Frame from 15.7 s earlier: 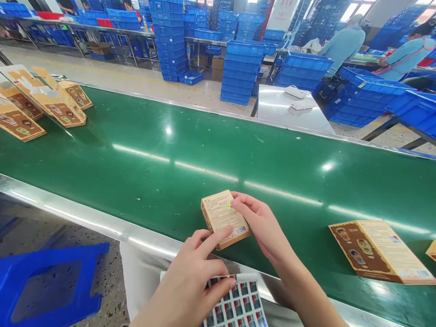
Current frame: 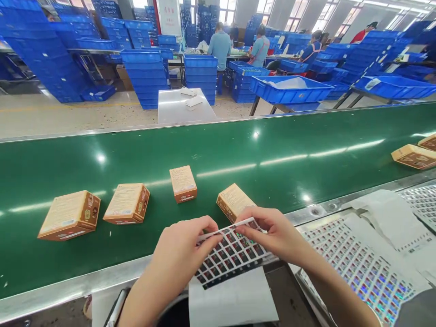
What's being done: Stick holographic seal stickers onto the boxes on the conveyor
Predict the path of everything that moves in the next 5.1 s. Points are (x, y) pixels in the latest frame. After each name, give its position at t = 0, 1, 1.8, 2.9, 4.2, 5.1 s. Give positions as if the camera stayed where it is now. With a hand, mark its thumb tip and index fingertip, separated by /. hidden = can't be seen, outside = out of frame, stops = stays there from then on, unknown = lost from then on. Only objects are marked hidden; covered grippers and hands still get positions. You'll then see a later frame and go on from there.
holographic sticker sheet: (228, 253) (272, 215) (286, 198) (261, 184) (266, 179) (273, 190)
small holographic seal sticker: hidden (272, 172) (286, 169) (286, 169) (286, 169) hidden
left hand: (220, 234)/(220, 240) (269, 208)/(268, 213) (280, 192)/(281, 195) (254, 178)/(255, 182) (261, 172)/(260, 180) (264, 184)/(263, 188)
right hand: (236, 228)/(237, 232) (275, 170)/(274, 176) (290, 161)/(292, 158) (261, 147)/(258, 151) (268, 166)/(264, 168) (270, 154)/(268, 158)

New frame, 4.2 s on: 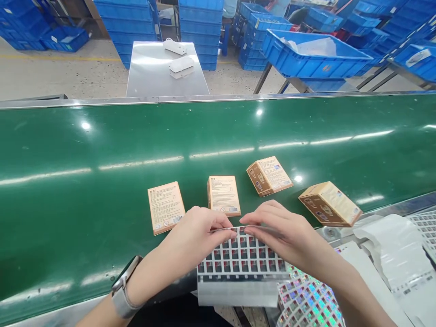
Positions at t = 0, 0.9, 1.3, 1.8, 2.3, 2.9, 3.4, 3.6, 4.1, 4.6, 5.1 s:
holographic sticker sheet: (240, 254) (253, 248) (264, 246) (253, 256) (253, 240) (262, 246) (252, 286) (234, 313) outside outside outside
tan and brown printed box: hidden hidden hidden hidden hidden hidden (105, 286) (105, 286) (127, 297) (100, 299) (100, 299)
left hand: (235, 233)/(231, 247) (242, 232)/(238, 241) (258, 232)/(253, 239) (247, 231)/(244, 239) (247, 229)/(245, 235) (255, 227)/(252, 232) (244, 247)/(240, 249) (222, 282)/(219, 280) outside outside (141, 322)/outside
right hand: (249, 226)/(242, 227) (261, 178)/(257, 180) (268, 171)/(280, 168) (261, 226)/(256, 224) (271, 192)/(269, 196) (266, 175)/(267, 178) (252, 249)/(244, 234) (230, 268)/(221, 263) (133, 288)/(125, 233) outside (177, 272)/(184, 277)

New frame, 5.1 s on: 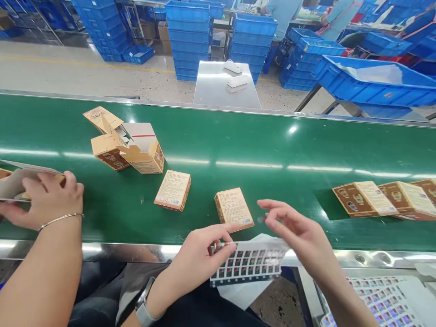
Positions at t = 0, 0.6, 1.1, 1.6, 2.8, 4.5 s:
holographic sticker sheet: (249, 262) (257, 259) (270, 259) (245, 249) (256, 240) (192, 217)
tan and brown printed box: (234, 210) (249, 205) (266, 203) stops
small holographic seal sticker: (261, 219) (256, 195) (275, 194) (275, 194) hidden hidden
left hand: (234, 243)/(230, 257) (246, 245)/(245, 255) (256, 231)/(255, 240) (243, 220)/(248, 232) (248, 220)/(247, 228) (169, 209)/(176, 214)
right hand: (262, 218)/(263, 224) (257, 196)/(259, 203) (266, 226)/(263, 217) (255, 227)/(247, 228) (268, 171)/(277, 175) (204, 169)/(204, 159)

